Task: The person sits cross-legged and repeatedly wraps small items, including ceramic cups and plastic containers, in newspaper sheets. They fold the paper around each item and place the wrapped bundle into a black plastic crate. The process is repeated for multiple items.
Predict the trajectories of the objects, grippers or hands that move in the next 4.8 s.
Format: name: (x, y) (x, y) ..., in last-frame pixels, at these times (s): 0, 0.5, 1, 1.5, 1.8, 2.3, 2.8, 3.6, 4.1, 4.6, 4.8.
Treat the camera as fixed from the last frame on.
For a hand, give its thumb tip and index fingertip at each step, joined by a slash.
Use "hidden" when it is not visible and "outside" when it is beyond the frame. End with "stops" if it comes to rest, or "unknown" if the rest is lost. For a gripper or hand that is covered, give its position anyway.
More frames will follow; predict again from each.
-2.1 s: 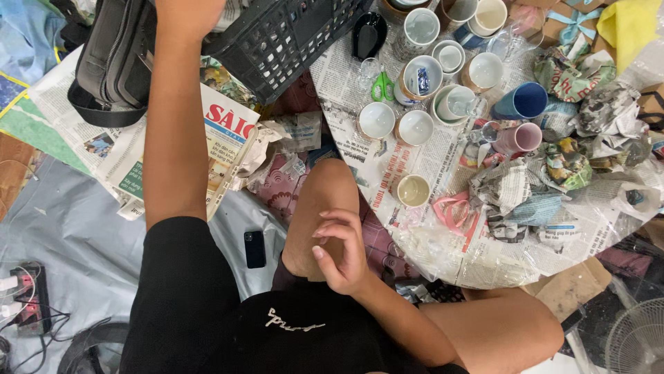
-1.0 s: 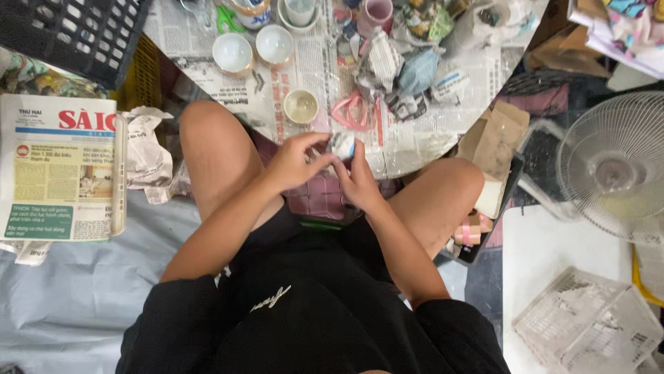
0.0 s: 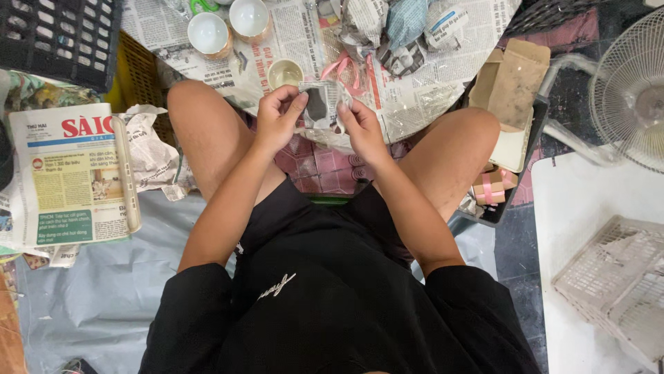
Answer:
newspaper sheet with blue logo: (322, 107) (340, 116) (345, 113) (320, 124) (316, 117) (316, 115) (331, 95) (293, 145) (236, 147) (241, 151) (231, 154)
left hand: (307, 96)/(306, 97) (320, 118)/(316, 112) (313, 111)/(299, 99) (315, 117)/(319, 100) (318, 125)/(318, 105) (327, 122)/(325, 95) (288, 82)/(285, 64) (286, 160)/(271, 120) (256, 178)/(249, 149) (178, 160)/(178, 150) (178, 154)/(128, 152)
right hand: (340, 110)/(333, 111) (347, 110)/(346, 109) (381, 108)/(366, 99) (351, 121)/(342, 108) (319, 131)/(329, 108) (329, 122)/(334, 108) (356, 104)/(365, 96) (301, 138)/(298, 134) (262, 142)/(254, 141) (291, 96)/(292, 98) (282, 106)/(289, 106)

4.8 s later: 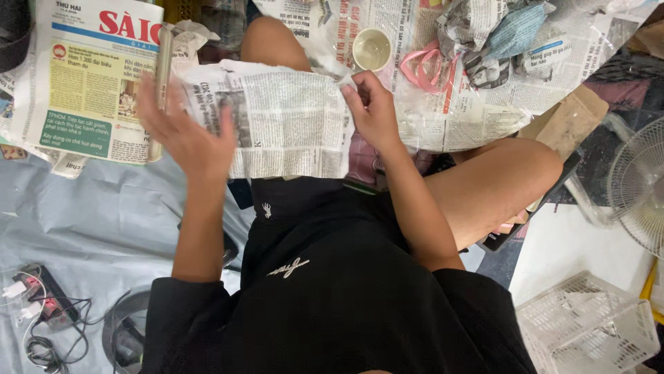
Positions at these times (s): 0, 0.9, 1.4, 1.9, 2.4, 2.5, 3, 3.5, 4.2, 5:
newspaper sheet with blue logo: (272, 121) (268, 120) (261, 107) (249, 114) (287, 101) (287, 105) (290, 111) (265, 113) (267, 139) (263, 139)
cream ribbed ceramic cup: (371, 50) (365, 42) (270, 121) (265, 115) (272, 116) (268, 126) (270, 131) (266, 135) (261, 141) hidden
left hand: (221, 106)/(174, 90) (297, 145)/(295, 118) (255, 146)/(262, 123) (187, 112)/(188, 106) (268, 155)/(261, 133) (266, 154)/(262, 135) (264, 157)/(265, 147) (272, 154)/(269, 146) (253, 114)/(270, 92) (258, 109)/(274, 92)
right hand: (344, 88)/(350, 90) (361, 74)/(368, 66) (284, 149)/(285, 135) (282, 146)/(268, 135) (283, 159)/(277, 134) (304, 132)/(312, 104) (322, 105)/(332, 98) (282, 147)/(275, 134) (300, 155)/(292, 119) (275, 152)/(270, 134)

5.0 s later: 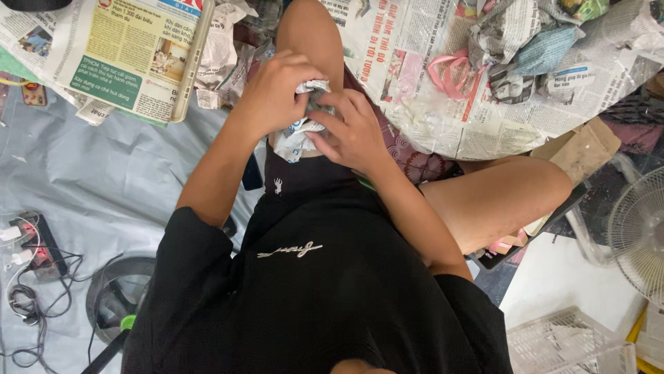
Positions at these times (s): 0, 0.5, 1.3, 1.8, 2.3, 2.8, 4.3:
newspaper sheet with blue logo: (303, 119) (303, 115) (303, 99) (299, 88) (306, 84) (294, 96) (454, 119)
left hand: (303, 90)/(322, 76) (306, 87)/(318, 60) (281, 146)/(275, 131) (298, 143)/(297, 135) (295, 116)/(307, 83) (314, 98)/(323, 67) (475, 131)/(521, 100)
right hand: (311, 134)/(312, 114) (309, 124)/(310, 112) (313, 136)/(288, 120) (308, 131)/(288, 119) (310, 134)/(294, 128) (308, 138)/(293, 131) (506, 159)/(511, 147)

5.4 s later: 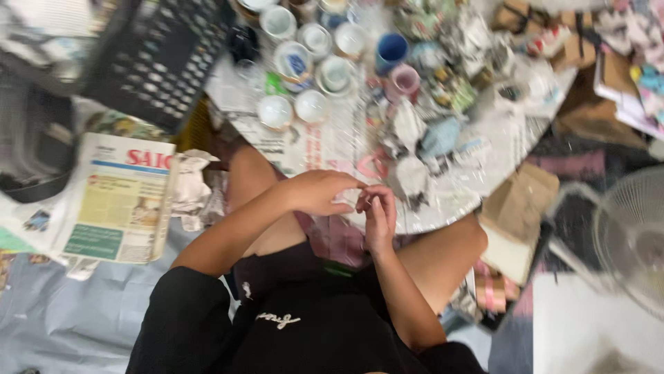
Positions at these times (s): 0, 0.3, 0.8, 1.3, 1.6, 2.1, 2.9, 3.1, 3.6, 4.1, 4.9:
newspaper sheet with blue headline: hidden hidden hidden hidden outside (173, 86) (342, 222) (349, 218) (342, 238) (333, 227) (353, 230)
left hand: (346, 212)/(365, 188) (290, 182)/(303, 160) outside (130, 2)/outside outside (126, 48)/(142, 57) (329, 213)/(329, 210) (328, 216)/(331, 210) (335, 232)/(340, 222) (325, 225)/(323, 211) (343, 248)/(330, 220)
right hand: (375, 200)/(369, 191) (316, 192)/(313, 162) (232, 199)/(226, 159) (222, 198)/(214, 167) (228, 200)/(220, 171) (265, 211)/(259, 192) (347, 234)/(342, 232) (361, 225)/(356, 220) (353, 232)/(344, 221) (347, 236)/(349, 222) (349, 245)/(369, 251)

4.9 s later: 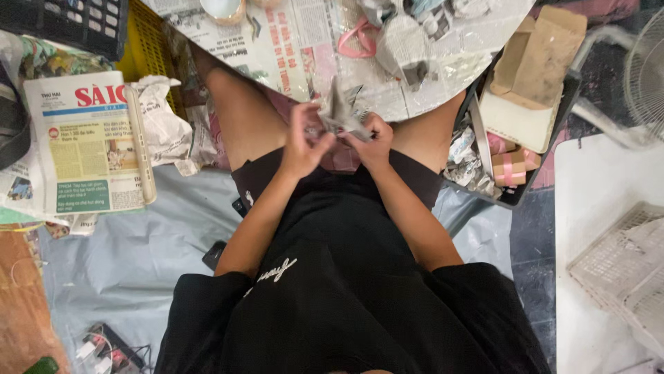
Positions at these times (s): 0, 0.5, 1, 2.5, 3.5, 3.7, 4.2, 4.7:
newspaper sheet with blue headline: (340, 112) (341, 109) (315, 114) (301, 51) (296, 68) (297, 69) (313, 74) (317, 67)
orange and white ceramic teacup: (267, 3) hidden hidden hidden (283, 13) (295, 8) (313, 59) (298, 56)
left hand: (331, 134)/(311, 105) (323, 128)/(320, 111) (265, 91)/(266, 84) (335, 102)/(329, 68) (337, 88)/(328, 57) (338, 86)/(325, 51) (264, 54)/(238, 33) (278, 62)/(275, 54)
right hand: (341, 133)/(364, 134) (350, 122)/(361, 125) (375, 107)/(383, 98) (332, 69)/(332, 37) (283, 11)/(284, 3) (309, 24)/(306, 10) (317, 86)/(320, 75) (336, 72)/(342, 45)

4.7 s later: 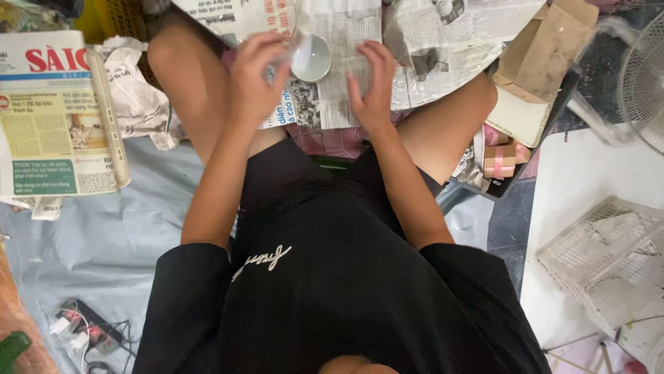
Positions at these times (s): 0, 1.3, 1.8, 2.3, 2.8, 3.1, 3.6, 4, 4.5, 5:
newspaper sheet with blue headline: (330, 71) (316, 99) (326, 89) (308, 81) (309, 89) (319, 79) (313, 73) (319, 69) (314, 76) (318, 75)
left hand: (288, 64)/(285, 54) (323, 60)/(338, 46) (321, 56)/(335, 43) (287, 57)/(300, 38) (293, 100)/(297, 79) (315, 78)/(314, 69) (307, 74)/(302, 63) (317, 92)/(311, 65) (310, 84)/(309, 71) (321, 103)/(309, 47)
right hand: (348, 75)/(359, 48) (324, 114)/(332, 79) (350, 104)/(351, 91) (302, 119)/(319, 73) (327, 112)/(315, 86) (318, 113)/(325, 89) (323, 87)/(326, 72) (322, 77)/(332, 54) (322, 101)/(319, 73) (333, 105)/(325, 91)

